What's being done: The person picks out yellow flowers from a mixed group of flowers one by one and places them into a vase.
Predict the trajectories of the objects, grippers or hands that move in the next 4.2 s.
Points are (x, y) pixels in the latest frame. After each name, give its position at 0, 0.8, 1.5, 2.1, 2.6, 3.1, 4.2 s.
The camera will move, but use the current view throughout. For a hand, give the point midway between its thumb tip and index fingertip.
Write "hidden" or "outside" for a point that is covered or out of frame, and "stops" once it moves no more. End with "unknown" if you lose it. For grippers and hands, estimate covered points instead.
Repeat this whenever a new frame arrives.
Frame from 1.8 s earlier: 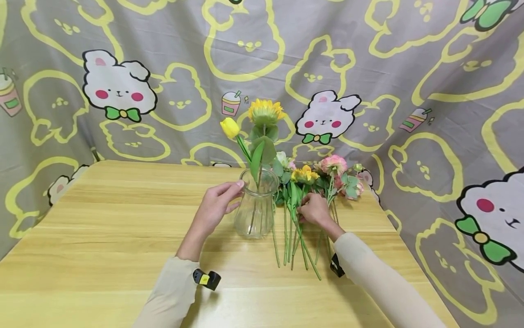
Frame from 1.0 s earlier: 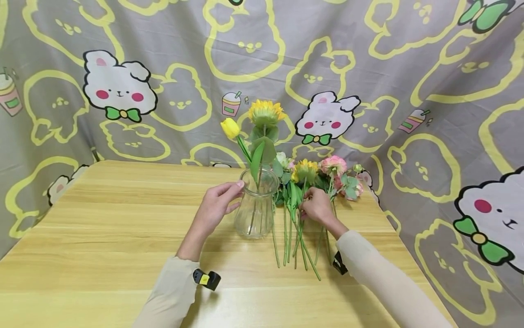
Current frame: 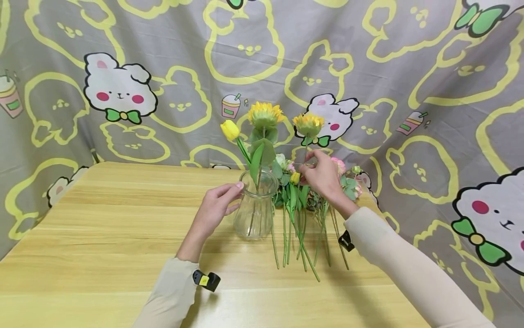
yellow sunflower with bare stem: (309, 126) (307, 71) (296, 51) (267, 98) (260, 123) (255, 136) (251, 135)
right hand: (303, 164) (300, 121) (283, 107) (260, 139) (254, 162) (248, 169) (252, 172)

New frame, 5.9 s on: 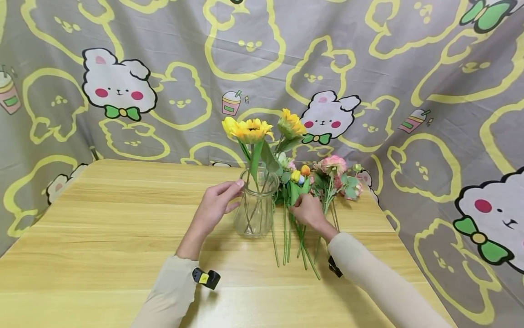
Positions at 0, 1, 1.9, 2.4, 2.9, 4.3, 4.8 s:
yellow tulip: (296, 175) (295, 175) (297, 170) (312, 145) (320, 120) (343, 45) (303, 81)
right hand: (293, 210) (294, 219) (302, 211) (303, 192) (307, 172) (299, 122) (277, 150)

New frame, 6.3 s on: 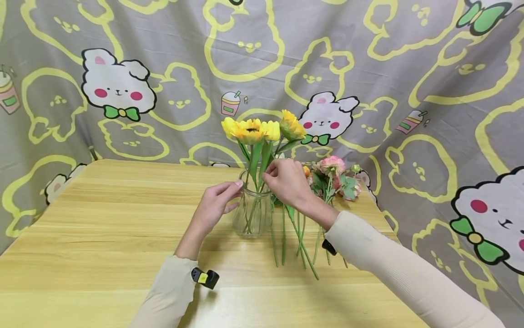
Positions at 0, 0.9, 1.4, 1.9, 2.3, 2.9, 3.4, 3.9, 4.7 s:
orange-yellow tulip: (306, 170) (306, 170) (306, 170) (306, 170) (306, 170) (304, 171) (303, 168) (304, 154) (316, 125)
right hand: (263, 175) (287, 169) (302, 178) (308, 204) (307, 209) (306, 211) (309, 208) (314, 200) (314, 179)

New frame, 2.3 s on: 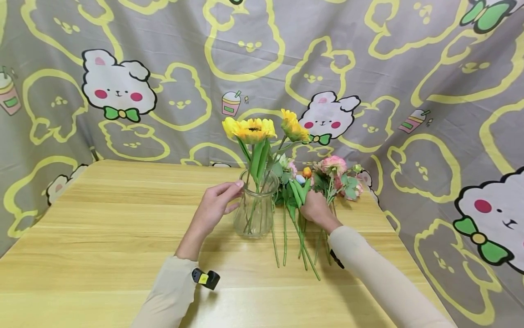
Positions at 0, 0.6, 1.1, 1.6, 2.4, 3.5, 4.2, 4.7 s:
orange-yellow tulip: (307, 172) (305, 171) (304, 168) (305, 154) (317, 125) (333, 37) (318, 45) (294, 84)
right hand: (308, 209) (308, 212) (310, 209) (315, 201) (315, 179) (318, 124) (293, 132) (276, 157)

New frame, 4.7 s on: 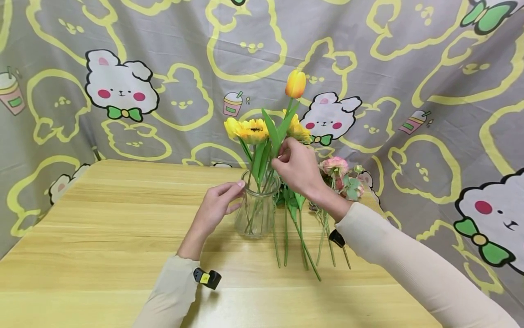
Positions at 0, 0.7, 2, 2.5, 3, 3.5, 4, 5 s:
clear glass vase: (255, 208) (255, 208) (255, 208) (255, 208) (257, 207) (257, 203) (257, 194) (257, 190)
yellow sunflower with bare stem: (254, 132) (254, 132) (254, 132) (254, 132) (256, 131) (256, 127) (255, 122) (254, 118)
yellow tulip: (270, 129) (270, 129) (270, 129) (270, 129) (271, 129) (271, 125) (268, 119) (267, 116)
orange-yellow tulip: (296, 85) (294, 118) (300, 135) (300, 136) (300, 135) (299, 130) (296, 124) (294, 119)
right hand: (277, 157) (270, 172) (281, 178) (273, 187) (271, 190) (270, 186) (271, 178) (267, 191)

